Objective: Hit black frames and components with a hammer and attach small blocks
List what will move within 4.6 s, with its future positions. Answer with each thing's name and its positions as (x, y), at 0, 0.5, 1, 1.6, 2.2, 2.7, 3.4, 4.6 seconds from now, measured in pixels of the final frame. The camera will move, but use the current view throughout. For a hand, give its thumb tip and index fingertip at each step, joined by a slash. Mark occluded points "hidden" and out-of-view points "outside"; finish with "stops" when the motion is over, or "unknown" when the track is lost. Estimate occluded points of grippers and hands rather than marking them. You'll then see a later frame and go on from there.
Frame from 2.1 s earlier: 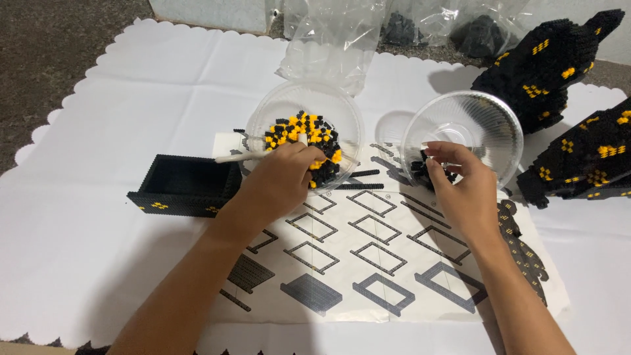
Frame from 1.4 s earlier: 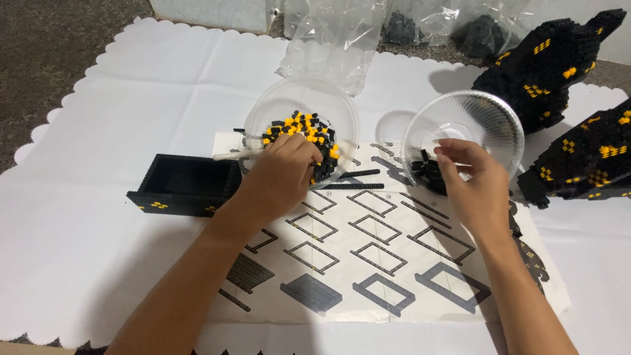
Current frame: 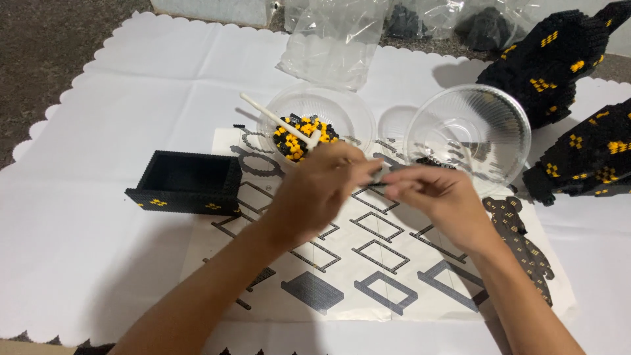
short black block strip: (385, 177) (384, 198) (392, 181) (400, 167) (400, 173) (389, 180) (384, 185) (386, 185)
tiny black block: (377, 170) hidden hidden (363, 159) (369, 170) (370, 171) (381, 182) (383, 183)
left hand: (363, 173)/(370, 167) (381, 197)/(392, 185) (377, 189)/(379, 181) (362, 167)/(367, 158) (367, 176)/(372, 168) (365, 180)/(373, 169) (374, 186)/(382, 168) (376, 188)/(384, 176)
right hand: (390, 196)/(382, 179) (385, 204)/(373, 192) (404, 180)/(380, 176) (414, 164)/(397, 165) (410, 173)/(397, 163) (401, 188)/(388, 172) (395, 193)/(388, 175) (394, 192)/(389, 174)

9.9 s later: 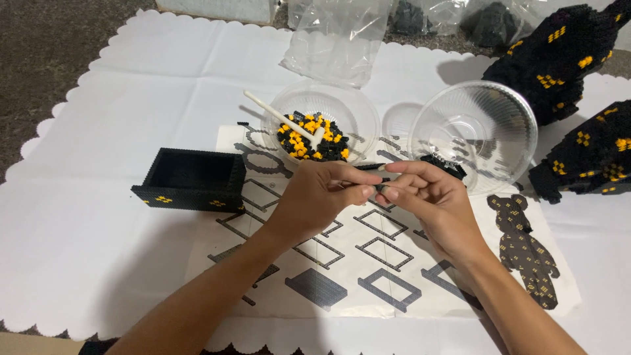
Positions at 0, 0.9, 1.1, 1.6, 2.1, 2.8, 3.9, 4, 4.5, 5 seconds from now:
short black block strip: (381, 186) (385, 181) (385, 182) (382, 183) (380, 183) (380, 183) (367, 206) (362, 212) (360, 210) (357, 211)
left hand: (370, 188)/(378, 177) (370, 186)/(377, 171) (374, 187)/(381, 171) (372, 185)/(380, 171) (369, 185)/(379, 172) (367, 188)/(375, 174) (347, 195)/(349, 182) (339, 198)/(341, 190) (253, 76)/(265, 106) (238, 115)/(263, 114)
right hand: (388, 194)/(387, 167) (397, 189)/(394, 162) (397, 188)/(395, 161) (389, 192)/(390, 164) (390, 191)/(389, 164) (388, 190)/(388, 162) (386, 209)/(375, 193) (382, 214)/(372, 202) (376, 206)/(368, 209) (374, 208)/(363, 198)

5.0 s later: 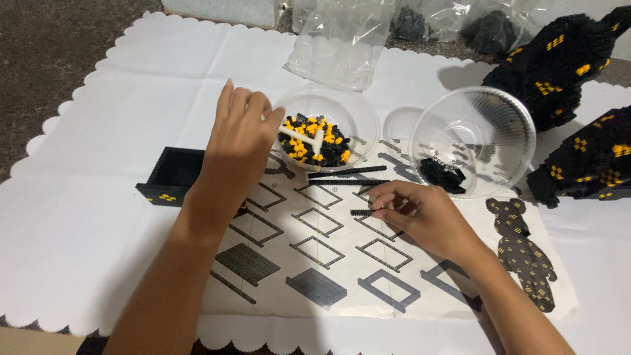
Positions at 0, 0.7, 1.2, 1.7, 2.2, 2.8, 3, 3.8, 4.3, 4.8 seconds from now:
small white hammer: (294, 133) (387, 167) (401, 209) (381, 215) (388, 215) (389, 202) (389, 201) (382, 208) (390, 209) (373, 205)
short black block strip: (362, 212) (395, 226) stops
left hand: (248, 116)/(272, 116) (357, 165)/(363, 177) (374, 201)/(374, 214) (368, 207)/(363, 217) (369, 210)/(366, 223) (364, 194)/(370, 203) (362, 194)/(368, 204) (360, 202)/(360, 217) (369, 201)/(374, 208) (352, 198)/(356, 206)
right hand: (379, 210)/(368, 199) (410, 228)/(412, 226) (408, 231)/(413, 218) (409, 229)/(415, 219) (409, 223)/(417, 218) (413, 229)/(405, 220) stops

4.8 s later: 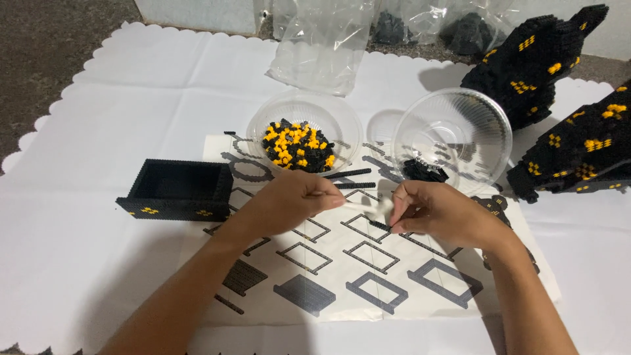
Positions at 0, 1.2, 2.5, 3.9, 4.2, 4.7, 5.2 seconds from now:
small white hammer: (357, 206) (338, 229) (320, 219) stops
short black block strip: (380, 226) (380, 200) (417, 150) (425, 147) (425, 147) (423, 149) (421, 151)
left hand: (335, 200)/(341, 208) (365, 211)/(371, 192) (301, 135)/(310, 131) (308, 183)/(329, 152) (312, 187)/(318, 142) (312, 186)/(314, 142) (311, 185)/(312, 157)
right hand: (396, 226)/(388, 217) (392, 215)/(393, 186) (422, 168)/(420, 147) (424, 156)/(427, 143) (423, 158)/(426, 143) (421, 159)/(423, 145) (417, 161)/(420, 146)

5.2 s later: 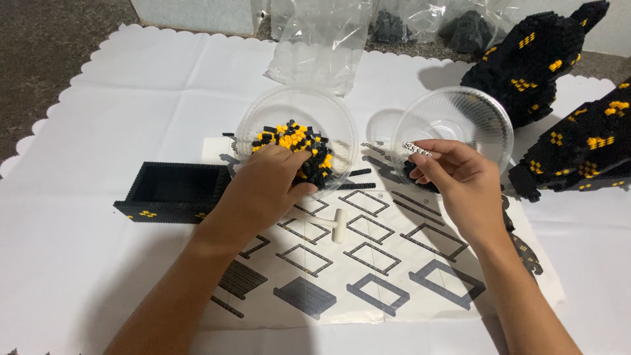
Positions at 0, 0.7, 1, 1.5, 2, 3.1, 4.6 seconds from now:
short black block strip: (417, 150) (418, 149) (416, 150) (416, 150) (416, 150) (393, 170) (369, 184)
left hand: (307, 186)/(308, 157) (309, 190)/(326, 170) (310, 188)/(327, 174) (310, 163)/(322, 148) (313, 160)/(322, 159) (344, 202)/(344, 202) (355, 184)/(362, 173)
right hand: (414, 160)/(416, 145) (414, 159)/(417, 145) (414, 160)/(417, 145) (412, 160)/(415, 146) (412, 161)/(414, 147) (392, 180)/(391, 165) (383, 190)/(376, 177)

